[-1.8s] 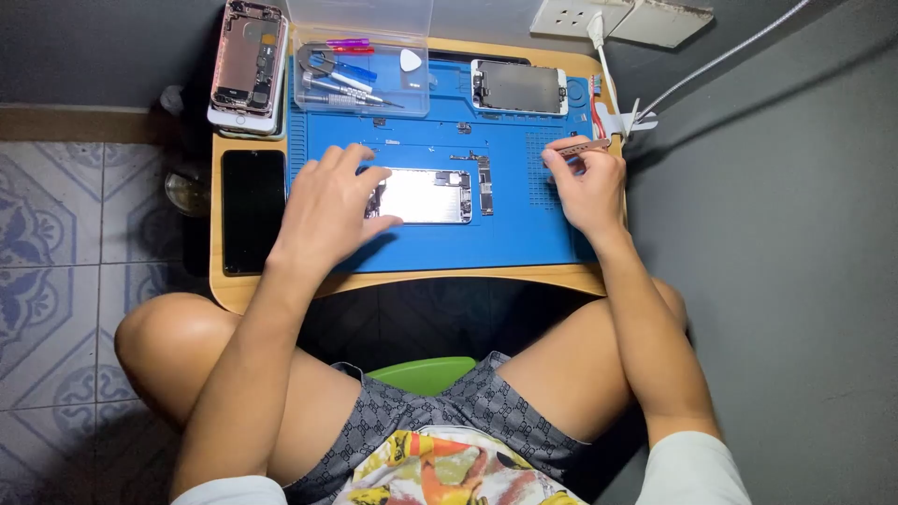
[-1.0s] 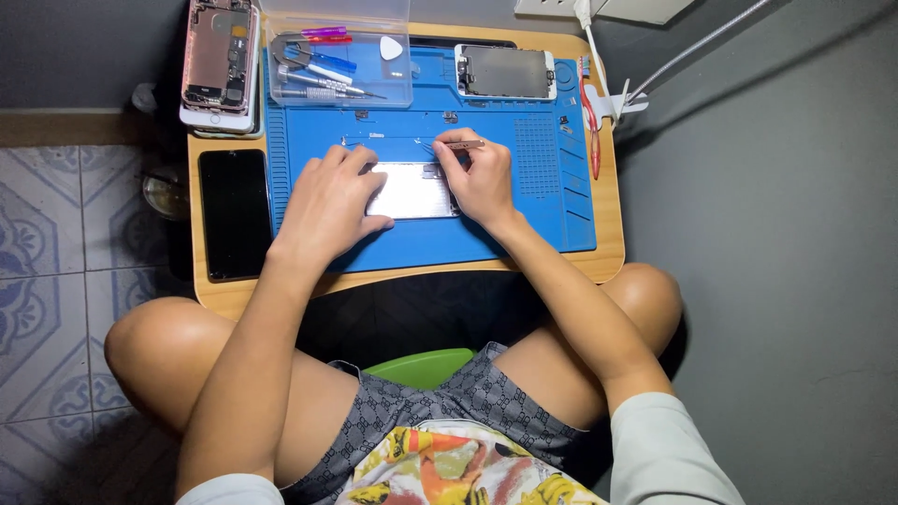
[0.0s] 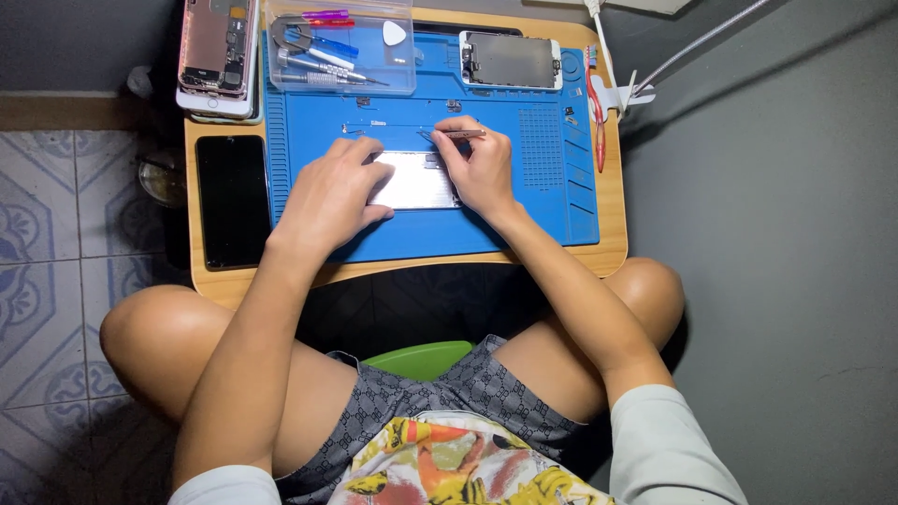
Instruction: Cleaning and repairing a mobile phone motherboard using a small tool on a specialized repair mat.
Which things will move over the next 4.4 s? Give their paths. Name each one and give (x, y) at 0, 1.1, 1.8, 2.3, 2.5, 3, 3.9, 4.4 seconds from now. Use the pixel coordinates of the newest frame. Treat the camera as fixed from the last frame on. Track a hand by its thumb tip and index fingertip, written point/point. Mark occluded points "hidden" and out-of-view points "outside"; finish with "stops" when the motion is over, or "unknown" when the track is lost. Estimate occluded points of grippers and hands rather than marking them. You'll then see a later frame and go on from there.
metal tweezers: (457, 133) (487, 164) (495, 178) (503, 177) (503, 166) (484, 185) (473, 194) (474, 192)
tiny silver metal bracket: (421, 132) (438, 170) (431, 161) (423, 157) (424, 154) (429, 164) stops
left hand: (385, 214)/(384, 185) (428, 177)/(435, 170) (421, 152)/(422, 138) (420, 152)/(419, 144) (420, 153)/(420, 142) (420, 150)/(416, 140) (427, 157)/(425, 149) (427, 160)/(425, 147)
right hand: (437, 132)/(436, 133) (451, 166)/(447, 164) (462, 172)/(458, 165) (476, 172)/(469, 157) (485, 164)/(472, 143) (465, 187)/(452, 170) (448, 186)/(441, 173) (450, 184)/(443, 175)

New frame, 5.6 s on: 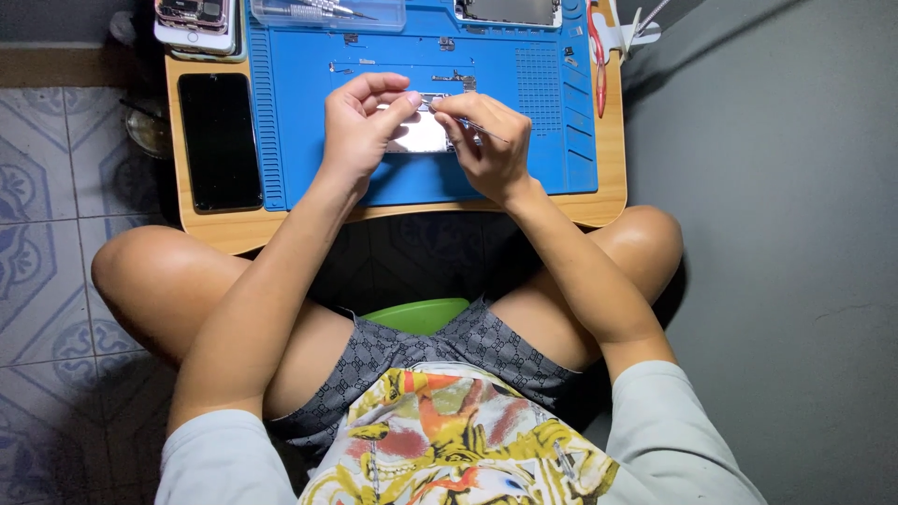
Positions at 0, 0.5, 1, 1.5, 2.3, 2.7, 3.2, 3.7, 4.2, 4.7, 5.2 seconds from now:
metal tweezers: (467, 123) (470, 125) (470, 127) (469, 127) (468, 125) (474, 116) (442, 88) (430, 89) stops
tiny silver metal bracket: (425, 102) (426, 103) (424, 106) (425, 107) (421, 107) (424, 103) (396, 90) (387, 89) (388, 92) hidden hidden
left hand: (417, 96)/(409, 84) (420, 97)/(411, 83) (421, 98)/(411, 85) (419, 98)/(410, 83) (413, 98)/(406, 83) (393, 84)/(391, 70) (370, 108)/(374, 98) (367, 114)/(372, 119) stops
right hand: (439, 114)/(435, 110) (440, 115)/(434, 111) (437, 118)/(433, 111) (435, 117)/(432, 110) (434, 117)/(433, 112) (441, 107)/(436, 106) (417, 89)/(409, 93) (404, 88)/(399, 93) stops

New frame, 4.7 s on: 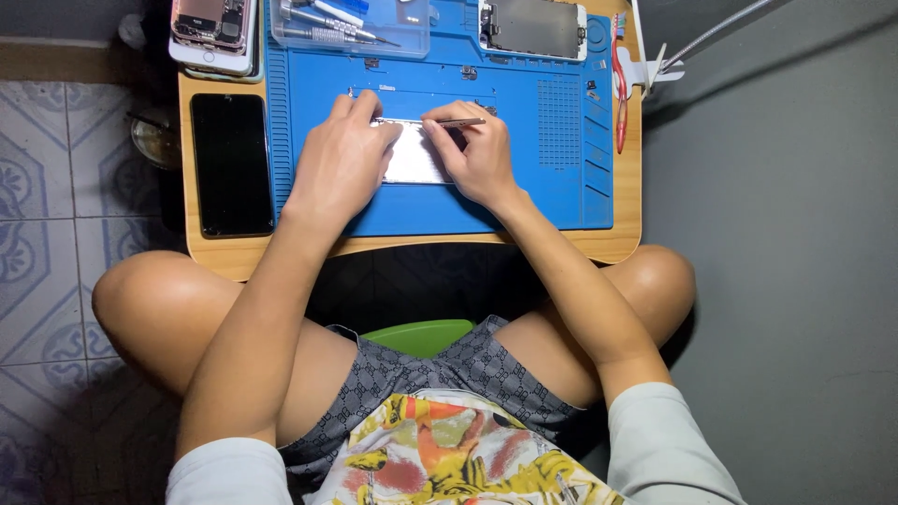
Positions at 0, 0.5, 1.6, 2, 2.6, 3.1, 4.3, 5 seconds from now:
metal tweezers: (452, 122) (450, 124) (452, 123) (453, 124) (550, 116) (574, 106) (576, 118) (557, 120)
left hand: (383, 140)/(381, 142) (384, 143)/(381, 144) (383, 143)/(383, 142) (384, 143)/(384, 141) (402, 198)/(397, 126) (386, 187)/(391, 125) (383, 189)/(390, 147) (382, 184)/(392, 146)
right hand: (428, 122)/(423, 123) (426, 122)/(421, 125) (428, 122)/(423, 128) (428, 123)/(423, 129) (517, 107)/(513, 101) (553, 96)/(547, 100) (552, 109)/(549, 105) (533, 112)/(531, 111)

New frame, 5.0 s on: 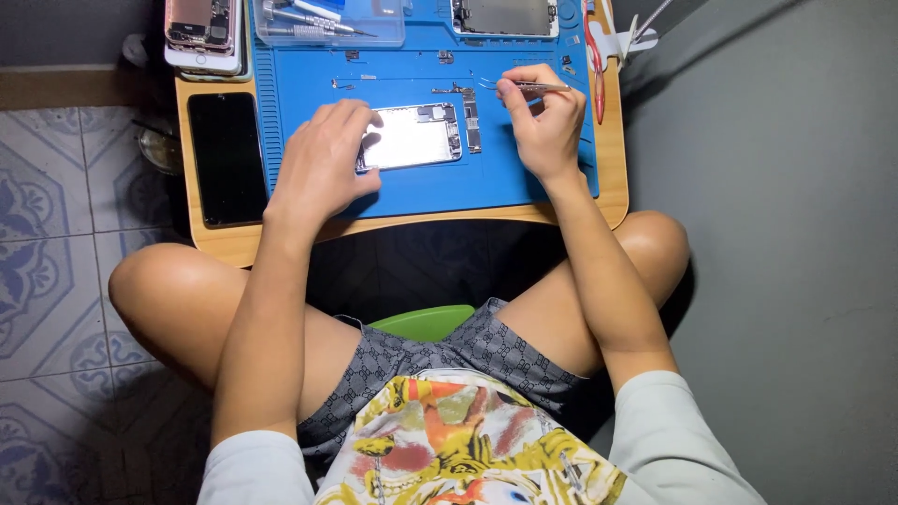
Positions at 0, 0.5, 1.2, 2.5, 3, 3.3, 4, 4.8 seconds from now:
metal tweezers: (529, 87) (479, 90) (447, 79) (462, 111) (465, 106) (482, 117) (501, 144) (485, 160)
left hand: (370, 165)/(375, 127) (370, 174)/(378, 126) (374, 178)/(382, 146) (401, 128)/(401, 132) (399, 126)/(398, 132) (404, 125)/(404, 128) (411, 130)/(409, 133) (421, 133)/(424, 126)
right hand: (504, 80)/(503, 81) (453, 85)/(451, 90) (429, 73)/(428, 80) (431, 113)/(428, 116) (431, 114)/(429, 120) (453, 112)/(453, 113) (467, 126)/(464, 125) (452, 144)/(444, 144)

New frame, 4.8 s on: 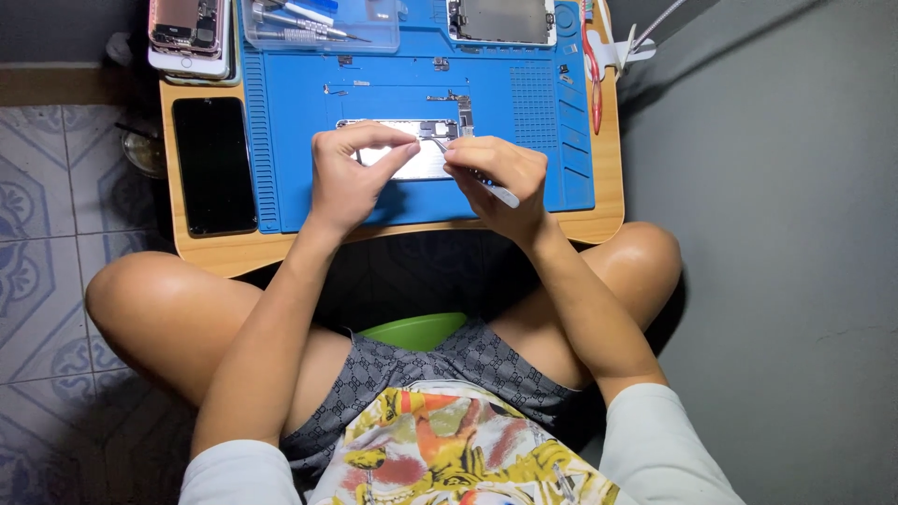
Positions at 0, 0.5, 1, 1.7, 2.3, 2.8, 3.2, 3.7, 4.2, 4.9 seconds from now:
metal tweezers: (480, 177) (473, 178) (472, 173) (452, 131) (450, 127) (436, 127) stops
left hand: (415, 145)/(418, 138) (413, 142)/(418, 138) (414, 145)/(416, 139) (386, 132)/(388, 121) (379, 139)/(372, 130) (402, 162)/(377, 151) (404, 190)/(377, 151) (404, 187)/(379, 145) stops
right hand: (447, 160)/(439, 160) (441, 160)/(432, 160) (436, 153)/(430, 154) (418, 122)/(416, 124) (421, 123)/(418, 123) (411, 124)/(409, 126) stops

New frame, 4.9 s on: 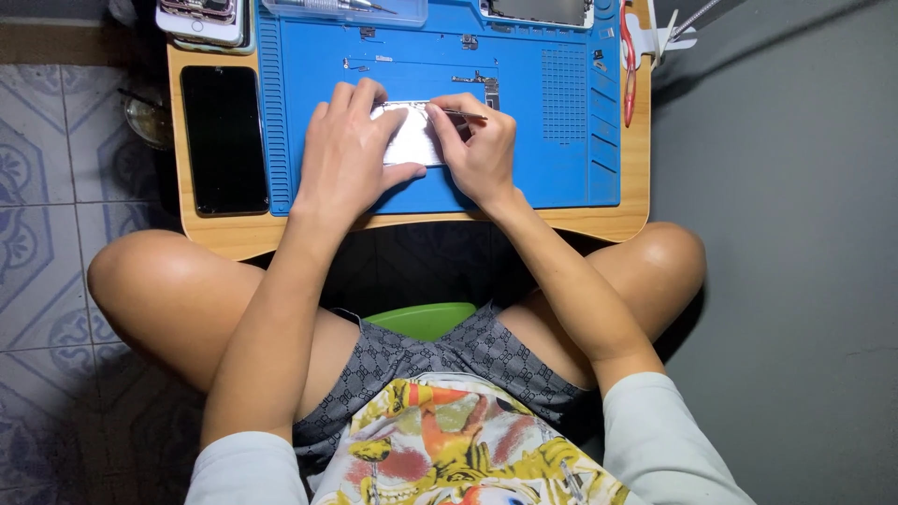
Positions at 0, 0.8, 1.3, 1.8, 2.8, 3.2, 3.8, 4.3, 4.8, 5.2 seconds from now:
metal tweezers: (456, 114) (455, 115) (456, 117) (456, 117) (593, 43) (596, 76) (588, 80) (581, 84) stops
small blue screwdriver: hidden hidden hidden hidden hidden outside outside outside outside (470, 56)
right hand: (432, 109)/(431, 107) (431, 109)/(430, 109) (432, 110)/(430, 108) (432, 110)/(430, 110) (586, 49)/(582, 29) (592, 66)/(592, 52) (572, 51)/(577, 35) outside outside (465, 61)/(467, 36)

